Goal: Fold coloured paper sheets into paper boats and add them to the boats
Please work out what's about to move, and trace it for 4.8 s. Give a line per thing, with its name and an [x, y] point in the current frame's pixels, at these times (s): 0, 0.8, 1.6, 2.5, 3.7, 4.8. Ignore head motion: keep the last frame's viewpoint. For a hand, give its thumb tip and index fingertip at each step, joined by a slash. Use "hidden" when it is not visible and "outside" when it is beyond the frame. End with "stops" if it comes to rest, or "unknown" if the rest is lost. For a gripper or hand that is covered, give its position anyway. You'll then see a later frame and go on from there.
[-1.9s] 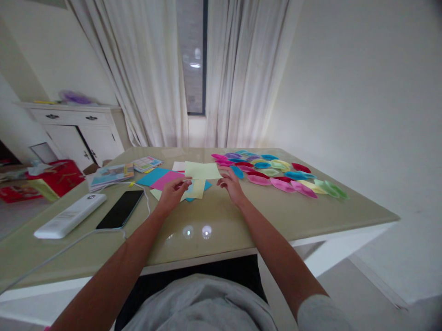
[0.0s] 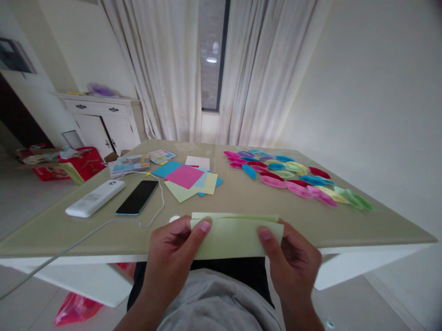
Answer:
light green paper sheet: [235, 236] [239, 240] [239, 242] [231, 237] [226, 232] [228, 223]
left hand: [207, 219]/[200, 246] [212, 231]/[203, 256] [209, 228]/[195, 261] [200, 230]/[205, 232] [198, 226]/[188, 258] [200, 222]/[202, 235]
right hand: [261, 226]/[257, 232] [269, 225]/[265, 242] [269, 227]/[265, 241] [265, 217]/[269, 206] [256, 217]/[255, 212] [272, 211]/[244, 213]

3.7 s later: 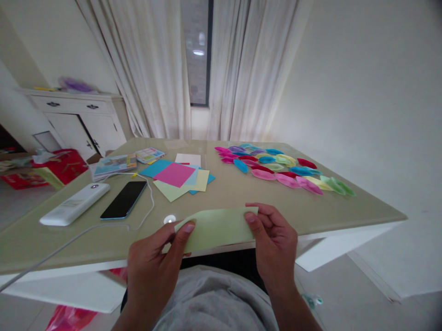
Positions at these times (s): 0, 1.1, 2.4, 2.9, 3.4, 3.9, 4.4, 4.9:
light green paper sheet: [216, 229] [219, 219] [192, 233] [195, 231] [201, 248] [201, 256] [204, 248] [208, 242]
left hand: [188, 225]/[178, 259] [189, 221]/[193, 233] [166, 228]/[173, 248] [169, 227]/[172, 258] [182, 242]/[179, 261] [181, 248]/[179, 259] [188, 249]/[185, 259] [193, 248]/[193, 240]
right hand: [246, 211]/[245, 206] [261, 204]/[235, 208] [220, 235]/[229, 264] [223, 233]/[234, 261] [226, 232]/[235, 255] [225, 235]/[240, 262] [231, 227]/[237, 251] [224, 232]/[227, 261]

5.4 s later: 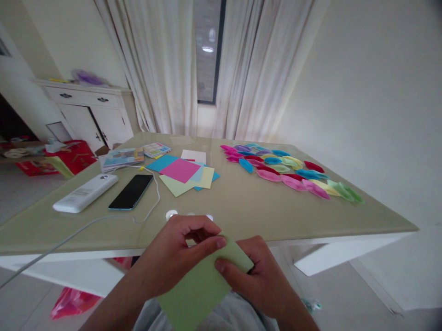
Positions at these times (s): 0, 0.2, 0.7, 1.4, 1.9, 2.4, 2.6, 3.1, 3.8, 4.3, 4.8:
light green paper sheet: [202, 285] [202, 285] [203, 285] [207, 275] [206, 260] [197, 244] [195, 245] [198, 252] [200, 263] [206, 277] [220, 246]
left hand: [227, 239]/[223, 247] [226, 237]/[224, 248] [226, 238]/[225, 247] [216, 227]/[216, 236] [205, 225]/[205, 230] [184, 217]/[182, 221] [179, 216]/[179, 221] [187, 226]/[187, 229] [186, 248]/[182, 223] [191, 261]/[200, 256] [206, 249]/[210, 252]
right hand: [217, 262]/[239, 281] [218, 263]/[240, 283] [221, 263]/[232, 287] [233, 233]/[234, 262] [231, 232]/[231, 258] [215, 239]/[212, 255] [212, 241]/[209, 256] [204, 241]/[202, 256] [204, 248]/[198, 248] [208, 260]/[205, 269] [233, 230]/[231, 241]

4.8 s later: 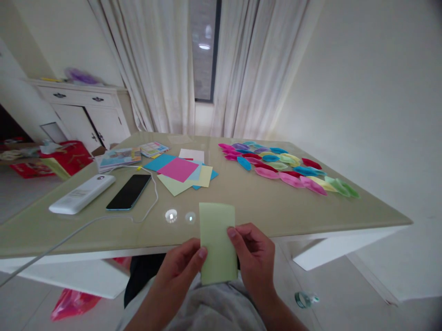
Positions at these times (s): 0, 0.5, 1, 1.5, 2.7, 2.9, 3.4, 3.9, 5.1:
light green paper sheet: [218, 243] [200, 235] [206, 236] [206, 222] stops
left hand: [204, 247]/[208, 249] [207, 249]/[193, 261] [195, 222]/[186, 231] [194, 215]/[202, 212] [196, 240]/[201, 227] [197, 243]/[203, 231] [200, 244]/[204, 232] [195, 248]/[208, 233] [183, 250]/[194, 239]
right hand: [230, 227]/[229, 237] [198, 271]/[219, 213] [214, 255]/[218, 224] [211, 253]/[213, 227] [220, 224]/[226, 231] [220, 224]/[225, 230] [220, 223]/[225, 229] [222, 220]/[225, 226] [205, 246]/[202, 230]

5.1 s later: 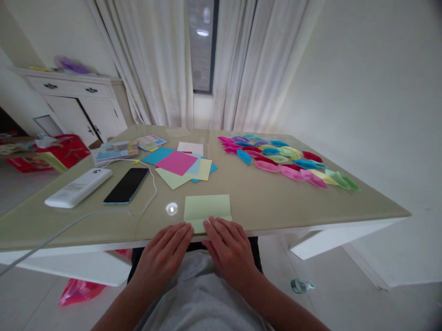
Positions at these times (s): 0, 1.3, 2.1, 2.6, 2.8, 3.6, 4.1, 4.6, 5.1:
light green paper sheet: [207, 212] [224, 269] [203, 223] [205, 220] [203, 220] [201, 221] [201, 222] [202, 234] [203, 245]
left hand: [183, 242]/[194, 232] [190, 235]/[202, 224] [183, 233]/[193, 221] [189, 228]/[194, 221] [192, 233]/[193, 229] [181, 248]/[191, 234] [183, 242]/[194, 232] [182, 251]/[187, 240] [166, 241]/[184, 243]
right hand: [205, 238]/[202, 223] [239, 254]/[235, 250] [221, 232]/[214, 225] [217, 219]/[217, 221] [215, 216]/[217, 219] [217, 215]/[218, 218] [215, 216]/[217, 220] [224, 236]/[213, 233] [230, 250]/[216, 243]

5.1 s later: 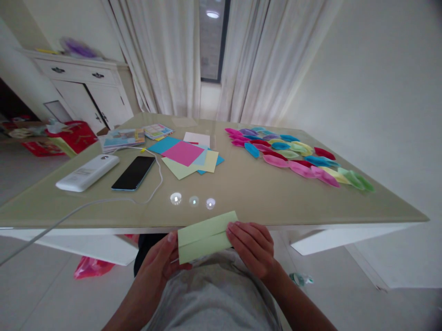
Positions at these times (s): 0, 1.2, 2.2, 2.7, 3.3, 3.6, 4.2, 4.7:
light green paper sheet: [208, 236] [207, 237] [215, 205] [215, 206] [215, 206] [215, 207] [216, 211] [212, 240]
left hand: [172, 231]/[189, 233] [193, 230]/[186, 219] [210, 225]/[213, 210] [208, 226]/[212, 211] [207, 226]/[213, 211] [197, 226]/[203, 210] [212, 229]/[221, 216] [195, 270]/[213, 251]
right hand: [235, 243]/[222, 235] [236, 226]/[232, 226] [225, 217]/[224, 201] [212, 232]/[217, 208] [224, 229]/[226, 206] [229, 229]/[231, 205] [233, 233]/[236, 214] [242, 234]/[243, 257]

